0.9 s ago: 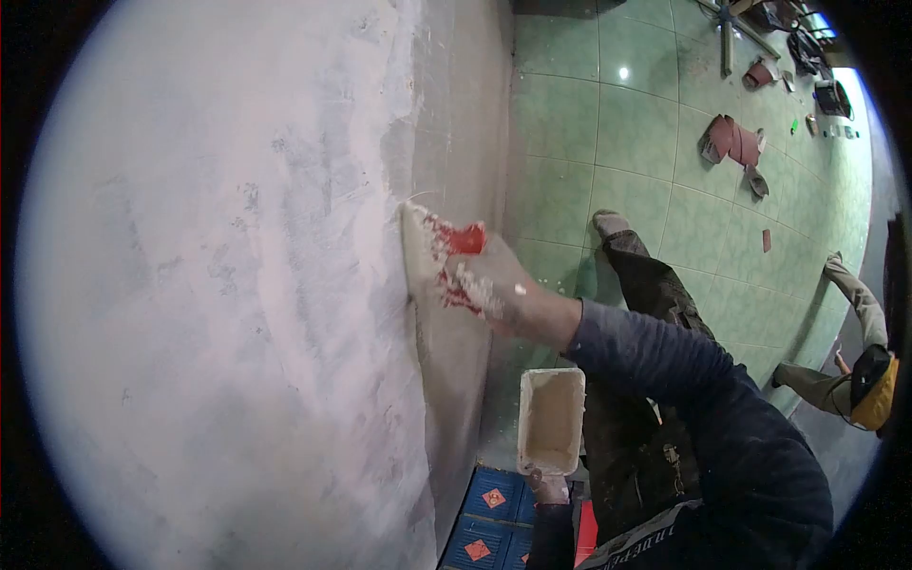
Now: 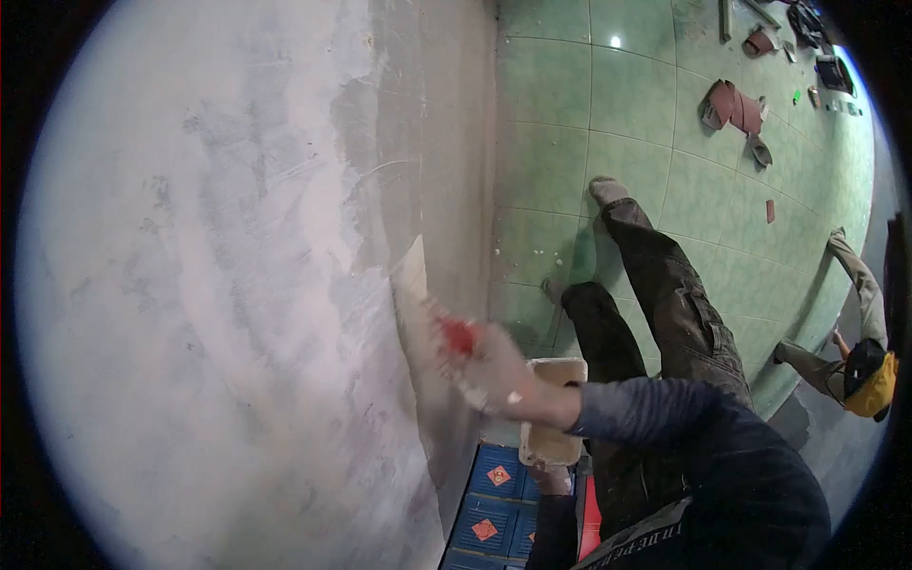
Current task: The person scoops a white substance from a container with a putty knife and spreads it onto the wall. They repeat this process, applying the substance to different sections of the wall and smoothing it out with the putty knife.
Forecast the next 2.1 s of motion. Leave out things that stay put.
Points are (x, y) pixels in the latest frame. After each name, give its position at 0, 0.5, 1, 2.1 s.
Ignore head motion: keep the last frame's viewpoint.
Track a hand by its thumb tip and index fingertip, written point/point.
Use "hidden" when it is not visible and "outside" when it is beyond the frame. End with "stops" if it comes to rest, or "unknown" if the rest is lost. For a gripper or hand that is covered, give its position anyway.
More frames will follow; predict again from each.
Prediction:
putty knife with red handle: (432, 322) (415, 190) (431, 369) (409, 324)
right hand: (450, 348)/(436, 339) (448, 211)/(407, 174) (451, 389)/(411, 371) (420, 360)/(399, 336)

